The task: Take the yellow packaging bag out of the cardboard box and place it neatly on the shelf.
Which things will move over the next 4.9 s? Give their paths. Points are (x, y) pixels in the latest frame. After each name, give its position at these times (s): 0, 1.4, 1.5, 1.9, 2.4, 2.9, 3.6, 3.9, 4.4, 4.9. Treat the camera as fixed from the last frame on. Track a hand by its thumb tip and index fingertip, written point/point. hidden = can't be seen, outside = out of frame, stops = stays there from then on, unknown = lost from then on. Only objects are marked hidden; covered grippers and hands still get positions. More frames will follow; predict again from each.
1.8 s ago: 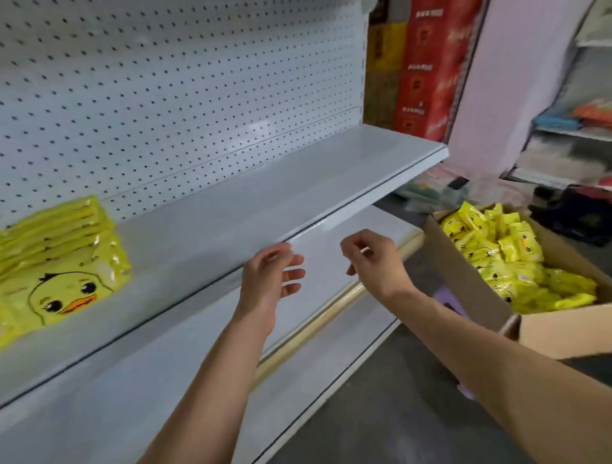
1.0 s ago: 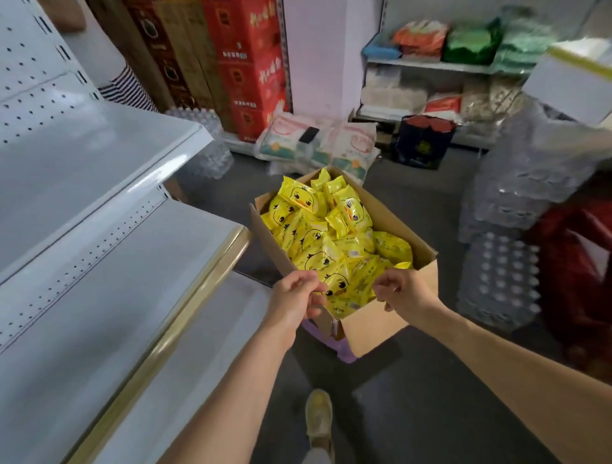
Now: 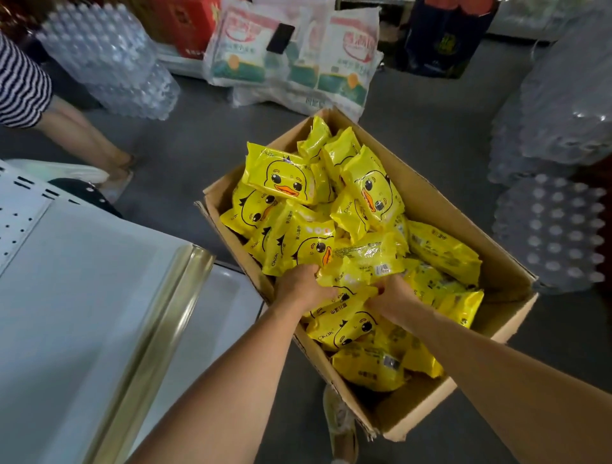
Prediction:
yellow duck-print packet: (345, 323) outside hidden hidden hidden hidden hidden hidden hidden hidden

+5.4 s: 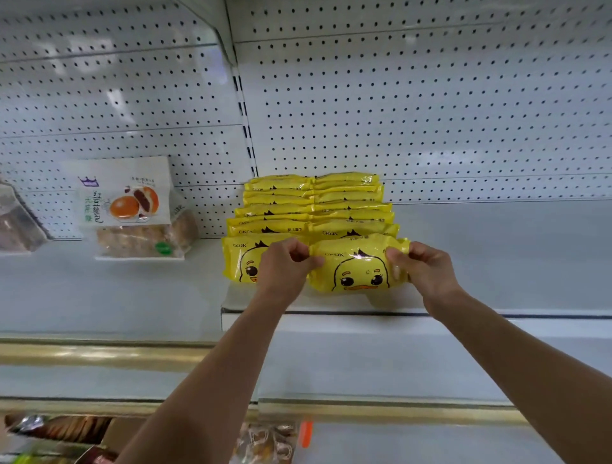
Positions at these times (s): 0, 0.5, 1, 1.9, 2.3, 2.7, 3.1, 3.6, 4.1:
left hand: (324, 259)/(311, 261) (318, 247)/(302, 245) (409, 291)/(405, 292) outside outside outside outside outside outside
right hand: (387, 252)/(391, 262) (385, 252)/(391, 247) (484, 311)/(479, 309) outside outside outside outside outside outside

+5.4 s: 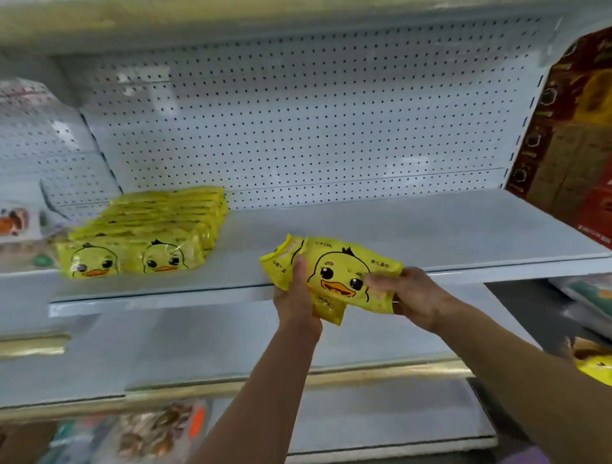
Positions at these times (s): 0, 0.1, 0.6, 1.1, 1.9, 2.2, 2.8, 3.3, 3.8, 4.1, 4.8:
yellow duck-print packet: (349, 274) (322, 259) (287, 207) (272, 203) (253, 196) stops
yellow duck-print packet: (298, 279) (273, 270) (246, 242) (251, 230) (251, 224) (265, 205) (299, 199) (307, 193) stops
left hand: (305, 259)/(302, 258) (275, 248)/(276, 249) (234, 232)/(237, 232) (236, 224)/(242, 227) (227, 215)/(238, 220) (240, 197)/(254, 199) (289, 211)/(286, 207) (275, 206)/(268, 199) (273, 201)/(266, 196) (279, 204)/(271, 199) (409, 234)/(411, 236)
right hand: (363, 282)/(361, 277) (335, 264)/(336, 259) (297, 209)/(301, 206) (283, 202)/(291, 206) (273, 182)/(279, 182) (270, 191)/(270, 200) (311, 198)/(310, 196) (313, 199)/(318, 195) (308, 195)/(319, 193) (317, 191)/(331, 193) (445, 242)/(434, 256)

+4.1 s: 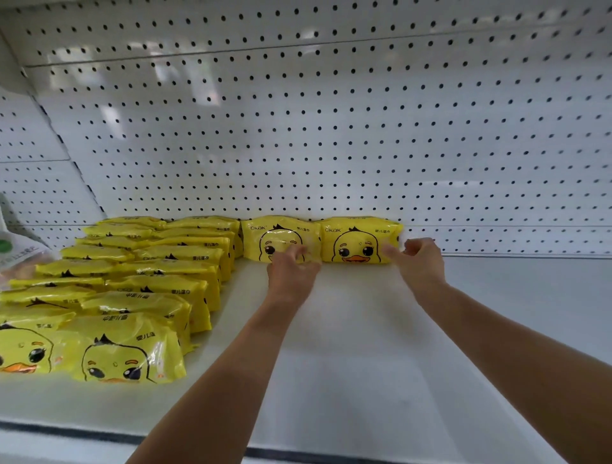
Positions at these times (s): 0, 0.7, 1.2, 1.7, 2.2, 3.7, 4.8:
yellow duck-print packet: hidden hidden hidden hidden hidden outside (326, 310)
yellow duck-print packet: hidden hidden hidden hidden outside outside (181, 276)
left hand: (320, 260)/(308, 248) outside unknown
right hand: (384, 244)/(404, 246) outside unknown

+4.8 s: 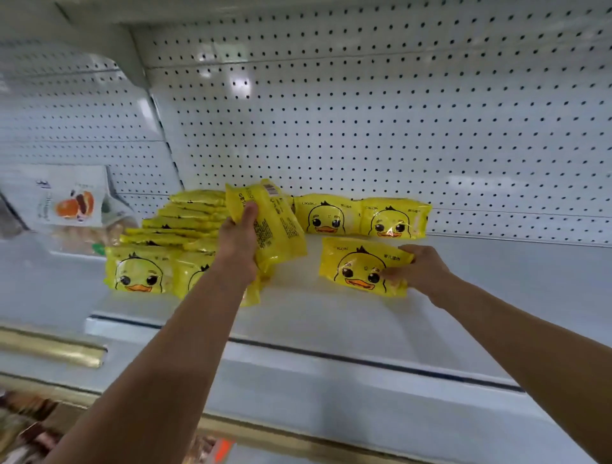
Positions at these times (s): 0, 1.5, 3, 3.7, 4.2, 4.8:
yellow duck-print packet: (365, 267) (325, 223) stops
yellow duck-print packet: (267, 224) (318, 201) (397, 235) (391, 226) (396, 224) (396, 224)
left hand: (254, 201)/(253, 208) (307, 179)/(324, 192) (334, 234)/(328, 192) (340, 230)/(331, 197) (409, 277)/(397, 266) outside
right hand: (381, 279)/(386, 261) (341, 222)/(336, 192) (399, 237)/(403, 224) (397, 225)/(408, 200) (466, 289)/(466, 279) outside

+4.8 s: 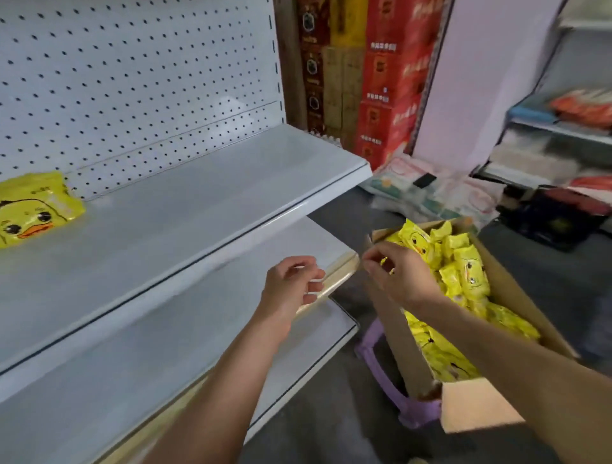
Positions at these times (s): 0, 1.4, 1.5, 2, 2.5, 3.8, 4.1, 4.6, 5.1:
yellow duck-print packet: (471, 272) (478, 259) (482, 257) (432, 250) (339, 276) outside outside outside outside
yellow duck-print packet: hidden (425, 282) (421, 279) (391, 270) (306, 288) outside outside outside outside
left hand: (314, 265)/(318, 262) (423, 283)/(411, 279) (421, 280)/(411, 277) (390, 261)/(386, 258) (325, 267)/(319, 262) outside outside outside outside
right hand: (366, 263)/(364, 263) (454, 280)/(446, 280) (450, 280)/(444, 274) (436, 231)/(440, 231) (302, 229)/(319, 242) outside outside outside outside

